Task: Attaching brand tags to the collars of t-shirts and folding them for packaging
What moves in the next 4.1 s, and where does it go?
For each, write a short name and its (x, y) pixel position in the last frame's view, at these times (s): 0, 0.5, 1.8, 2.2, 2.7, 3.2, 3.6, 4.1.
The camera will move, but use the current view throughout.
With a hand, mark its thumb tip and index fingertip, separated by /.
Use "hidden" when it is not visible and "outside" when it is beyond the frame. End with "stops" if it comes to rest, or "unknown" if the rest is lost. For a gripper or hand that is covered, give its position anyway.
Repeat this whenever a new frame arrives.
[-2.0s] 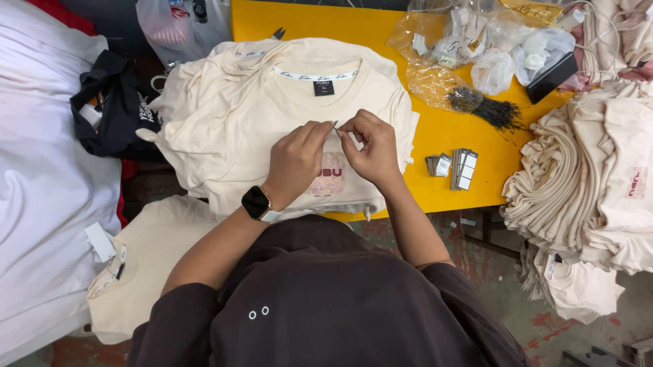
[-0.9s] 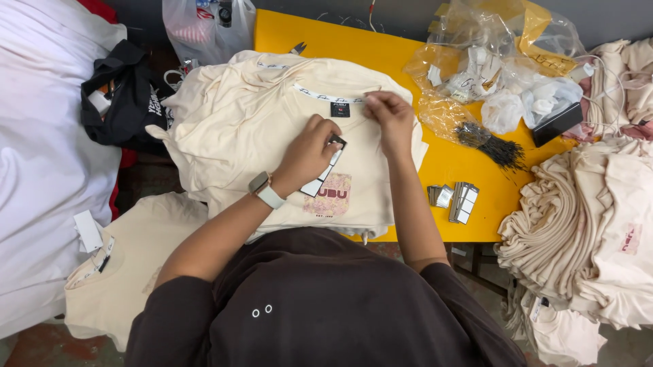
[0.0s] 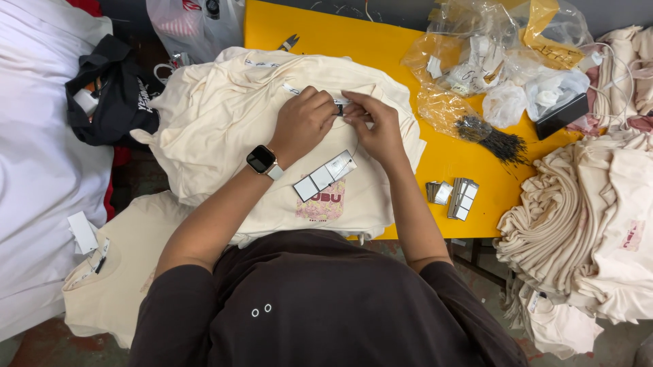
cream FUBU t-shirt: (311, 163) (311, 163) (311, 163) (311, 163) (311, 163) (311, 163) (298, 158) (301, 169)
long black-and-white hang tag: (324, 175) (330, 171) (341, 160) (317, 158) (316, 161) stops
thin black tag string: (342, 110) (347, 116) hidden (320, 116) (319, 115) (332, 127) (332, 127) hidden
left hand: (333, 114)/(333, 115) (342, 149)/(354, 154) (346, 166)/(350, 171) (318, 119)/(318, 116) (314, 120)/(320, 120) (309, 124)/(311, 128) (191, 162)/(191, 165) (207, 209)/(202, 209)
right hand: (345, 116)/(344, 96) (346, 117)/(340, 96) (321, 114)/(325, 103) (318, 104)/(310, 98) (318, 111)/(315, 104) (337, 117)/(339, 98) (404, 206)/(409, 207) (408, 211)/(412, 210)

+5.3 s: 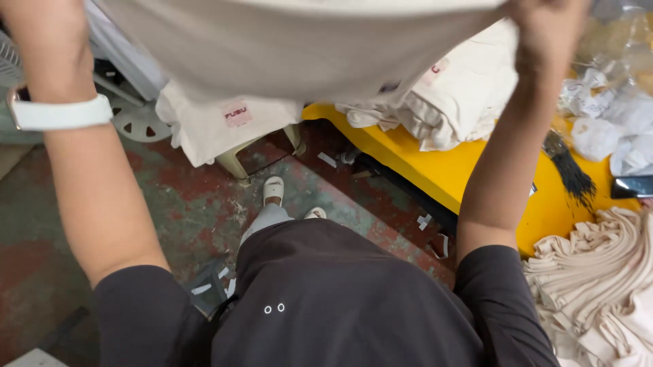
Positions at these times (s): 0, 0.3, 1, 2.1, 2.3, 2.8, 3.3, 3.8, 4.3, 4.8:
cream FUBU t-shirt: hidden (270, 195) (235, 120) (227, 144) (214, 124) (223, 71) (234, 159) (189, 39) (228, 96) (227, 91)

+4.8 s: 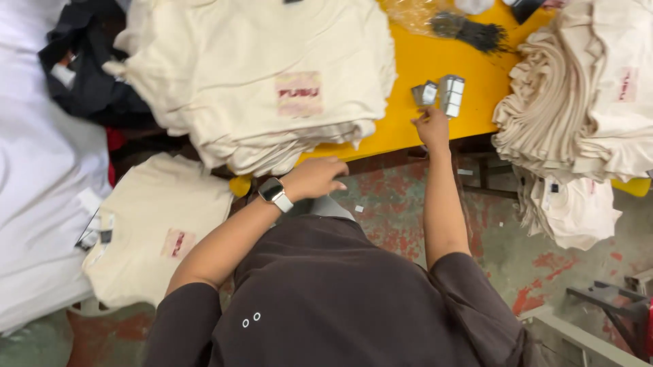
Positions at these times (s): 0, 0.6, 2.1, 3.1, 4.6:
long black-and-white hang tag: hidden (461, 86) (462, 100) (435, 67) (302, 87)
small barcode tag: (428, 94) (438, 84) (459, 81) (454, 41) (304, 63)
left hand: (342, 189)/(342, 175) (422, 136)/(417, 132) (459, 78)/(455, 79) (449, 39)/(451, 28) (300, 59)/(295, 45)
right hand: (411, 122)/(417, 114) (430, 100)/(435, 73) (476, 77)/(479, 74) (503, 68)/(505, 67) (414, 63)/(404, 60)

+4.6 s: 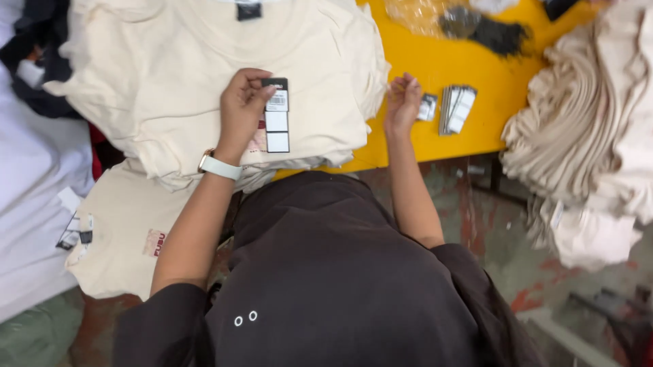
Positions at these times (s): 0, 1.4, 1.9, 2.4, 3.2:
long black-and-white hang tag: (276, 117) hidden hidden (262, 89) (222, 83)
small barcode tag: (276, 96) hidden hidden (262, 67) (220, 61)
thin black tag string: hidden hidden (368, 191) (429, 166) (238, 44)
right hand: (418, 80)/(407, 75) (367, 212)/(364, 210) (372, 188)/(369, 192) (435, 163)/(436, 166) (237, 45)/(240, 42)

